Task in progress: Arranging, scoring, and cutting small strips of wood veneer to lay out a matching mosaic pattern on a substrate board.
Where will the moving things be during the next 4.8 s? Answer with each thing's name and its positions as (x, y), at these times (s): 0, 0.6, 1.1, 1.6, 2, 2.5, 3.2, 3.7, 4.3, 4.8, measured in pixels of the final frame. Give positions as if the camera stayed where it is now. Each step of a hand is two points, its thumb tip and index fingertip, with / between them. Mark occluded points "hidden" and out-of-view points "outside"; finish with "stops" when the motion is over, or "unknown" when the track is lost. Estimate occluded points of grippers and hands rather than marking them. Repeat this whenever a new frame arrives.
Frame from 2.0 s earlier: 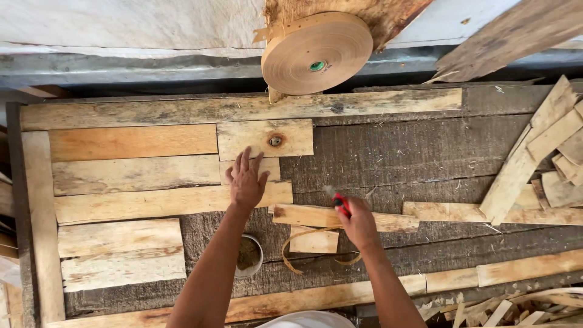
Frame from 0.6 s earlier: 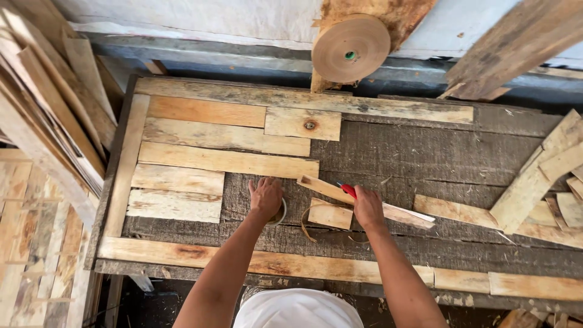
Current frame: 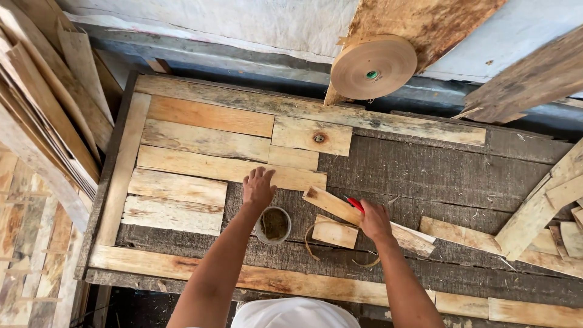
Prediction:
red utility knife: (355, 204) (356, 190) (328, 183) (331, 183) (330, 184) (374, 222) (396, 262) (361, 243) (302, 214) (321, 122)
plastic cup with sponge: (273, 225) (273, 225) (273, 225) (273, 225) (273, 225) (273, 225) (273, 225) (278, 222) (282, 218) (291, 123)
curled strip of brown paper tape: (309, 244) (309, 244) (309, 244) (309, 244) (309, 244) (309, 244) (378, 264) (316, 229) (299, 195) (298, 156)
long veneer strip with dark-spotted end: (367, 220) (386, 221) stops
left hand: (275, 188)/(272, 170) (273, 189)/(272, 163) (270, 187)/(269, 163) (270, 186)/(270, 163) (271, 186)/(268, 163) (301, 196)/(300, 185) (338, 253)/(336, 237) (287, 242)/(280, 242) (268, 227)/(266, 216) (275, 137)/(269, 118)
right hand: (363, 213)/(361, 207) (359, 199)/(361, 195) (324, 188)/(325, 180) (326, 187)/(327, 179) (326, 189)/(328, 180) (369, 223)/(368, 217) (393, 268)/(396, 260) (359, 248)/(358, 237) (294, 220)/(299, 219) (311, 125)/(311, 132)

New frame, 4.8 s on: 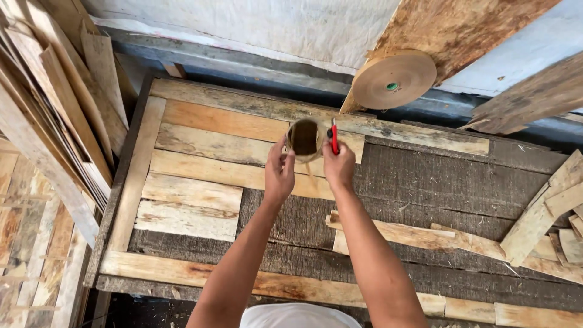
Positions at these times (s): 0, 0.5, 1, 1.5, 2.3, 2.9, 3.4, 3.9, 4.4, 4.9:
red utility knife: (333, 139) (318, 155) (322, 180) (351, 208) (453, 274) (449, 273) (451, 275) (449, 274) (479, 290) (521, 279)
plastic cup with sponge: (304, 139) (298, 158) (307, 151) stops
curled strip of brown paper tape: (310, 171) (316, 141) (325, 147) stops
long veneer strip with dark-spotted end: (394, 234) (394, 234) (394, 234) (394, 234) (394, 234) (394, 234) (394, 227) (385, 239) (397, 254) (423, 264)
small rectangular veneer piece: (342, 242) (342, 242) (342, 242) (342, 242) (342, 242) (342, 242) (371, 245) (377, 240) (391, 253) (412, 260)
left hand: (292, 153)/(286, 135) (289, 163)/(280, 153) (283, 164)/(274, 157) (299, 206)/(296, 200) (375, 263)/(371, 235) (384, 265)/(383, 239) (388, 255)/(385, 241) (396, 246)/(397, 227) (415, 256)/(412, 249) (478, 267)/(475, 254)
right hand: (324, 142)/(323, 148) (312, 159)/(314, 163) (319, 185)/(317, 182) (346, 211)/(344, 209) (450, 278)/(451, 280) (451, 284)/(455, 278) (456, 286)/(458, 280) (451, 285)/(454, 280) (473, 291)/(470, 286) (517, 280)/(515, 280)

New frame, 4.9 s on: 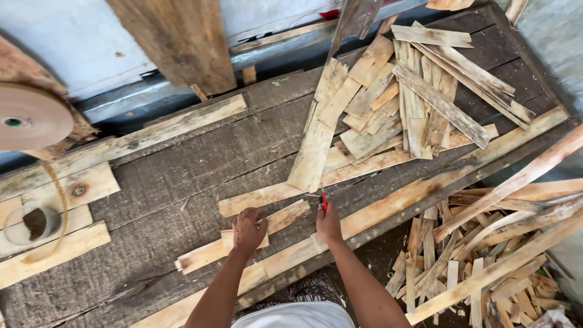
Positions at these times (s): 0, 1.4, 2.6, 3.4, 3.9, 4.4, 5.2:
red utility knife: (323, 201) (323, 197) (358, 114) (362, 89) (366, 90) (369, 92) (387, 125)
wide yellow-brown veneer strip: (372, 60) (372, 60) (372, 60) (372, 60) (367, 56) (366, 63) (366, 84)
narrow cream veneer strip: (340, 102) (340, 102) (340, 102) (342, 95) hidden hidden (374, 77)
left hand: (265, 222)/(262, 210) (281, 217)/(271, 202) (339, 141)/(332, 142) (345, 107)/(339, 105) (346, 88)/(347, 86) (351, 94)/(351, 91) (363, 134)/(351, 108)
right hand: (319, 205)/(322, 204) (331, 207)/(330, 196) (362, 117)/(362, 103) (360, 91)/(360, 85) (363, 89)/(361, 86) (363, 91)/(359, 89) (383, 121)/(381, 122)

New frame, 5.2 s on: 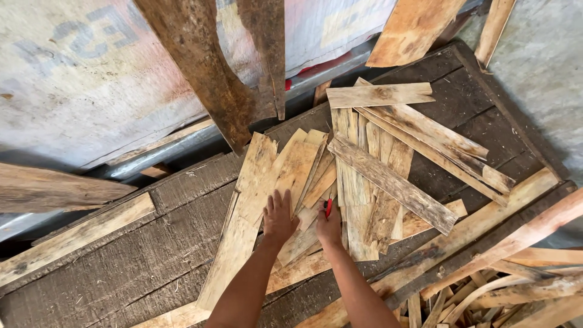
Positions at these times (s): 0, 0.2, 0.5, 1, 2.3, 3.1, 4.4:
red utility knife: (328, 207) (331, 209) (334, 214) (334, 205) (314, 232) (335, 229) (329, 240)
wide yellow-brown veneer strip: (291, 170) (291, 172) (299, 180) (287, 186) (285, 205) (262, 221) (257, 231)
short pale veneer strip: (353, 178) (353, 178) (353, 178) (353, 178) (353, 178) (324, 182) (328, 200)
long pale split veneer strip: (359, 214) (359, 214) (359, 214) (359, 214) (359, 214) (331, 212) (303, 219)
narrow cream veneer strip: (308, 155) (304, 166) (271, 186) (278, 197) stops
left hand: (298, 219)/(284, 189) (291, 216)/(283, 191) (278, 214)/(273, 202) (260, 218)/(254, 214) (267, 241)/(255, 232) (245, 262)/(237, 249) (253, 272)/(250, 260)
right hand: (322, 204)/(323, 202) (322, 210)/(322, 203) (325, 215)/(327, 205) (325, 203)/(326, 201) (300, 230)/(304, 229) (330, 237)/(343, 223) (316, 239)/(321, 235)

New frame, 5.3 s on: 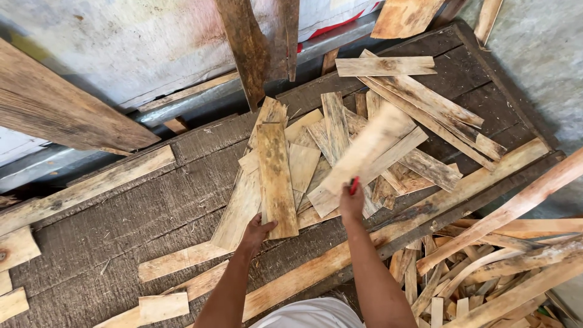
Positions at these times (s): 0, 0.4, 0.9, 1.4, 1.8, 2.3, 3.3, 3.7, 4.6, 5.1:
red utility knife: (353, 186) (312, 198) (319, 185) (352, 185) (332, 188) (302, 191) (322, 188) (296, 196) (312, 182) (285, 190)
wide yellow-brown veneer strip: (277, 179) (264, 184) (263, 186) (258, 188) (244, 192) (245, 197) (246, 194) (254, 194) (241, 159) (234, 180)
short pale veneer strip: (367, 148) (276, 177) (276, 181) (271, 183) (260, 187) (264, 188) (263, 185) (272, 184) (256, 167) (252, 180)
squarish pale veneer offcut: (303, 168) (303, 168) (303, 170) (339, 163) (312, 161) stops
wide pale veneer strip with notched end: hidden hidden hidden (292, 168) (292, 168) (286, 179) (282, 209) (290, 207) (364, 155) (364, 155)
left hand: (276, 221)/(267, 214) (273, 210)/(262, 211) (277, 218)/(273, 215) (271, 223)/(255, 219) (265, 228)/(245, 227) (266, 224)/(258, 211) (256, 216)/(261, 208) (268, 209)/(271, 207) (261, 198)/(249, 192) (255, 211)/(233, 208)
right hand: (347, 184)/(352, 181) (306, 198)/(309, 195) (303, 187)/(309, 186) (338, 178)/(352, 180) (318, 185)/(326, 189) (292, 194)/(295, 191) (312, 186)/(311, 185) (289, 200)/(288, 194) (306, 183)/(308, 180) (284, 195)/(285, 178)

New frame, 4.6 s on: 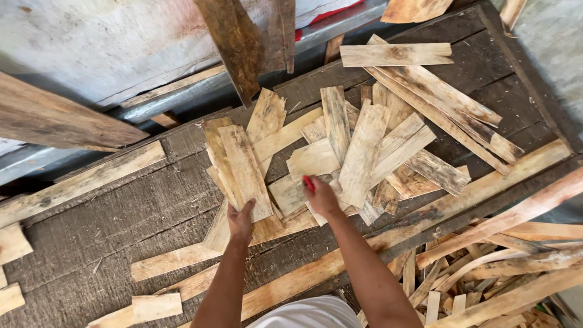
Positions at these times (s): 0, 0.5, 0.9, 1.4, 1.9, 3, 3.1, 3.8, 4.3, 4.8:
red utility knife: (308, 184) (279, 192) (278, 185) (301, 182) (301, 191) (322, 208) (321, 211) (306, 213) stops
wide yellow-brown veneer strip: (226, 169) (218, 191) (213, 186) (213, 186) (213, 186) (237, 206) (238, 206) (242, 202) (240, 204) (239, 208)
short pale veneer strip: (245, 173) (239, 188) (237, 177) (237, 177) (237, 177) hidden hidden hidden hidden hidden
wide grey-green stained veneer strip: (291, 193) (293, 193) (286, 200) (270, 206) (243, 208) (219, 199) (222, 200) (229, 200) (224, 200) (221, 200)
left hand: (253, 200)/(242, 193) (248, 214)/(225, 209) (265, 204)/(257, 196) (267, 200)/(269, 206) (207, 230)/(207, 223) (231, 227)/(228, 226) (233, 225)/(230, 224) (241, 235)/(233, 225) (237, 237)/(231, 228) (230, 235)/(227, 227)
right hand: (301, 185)/(304, 182) (278, 198)/(280, 180) (280, 192)/(283, 184) (300, 185)/(302, 171) (297, 191)/(301, 181) (313, 204)/(319, 206) (310, 205)/(320, 210) (297, 206)/(297, 213) (283, 209)/(287, 210) (287, 207)/(299, 205)

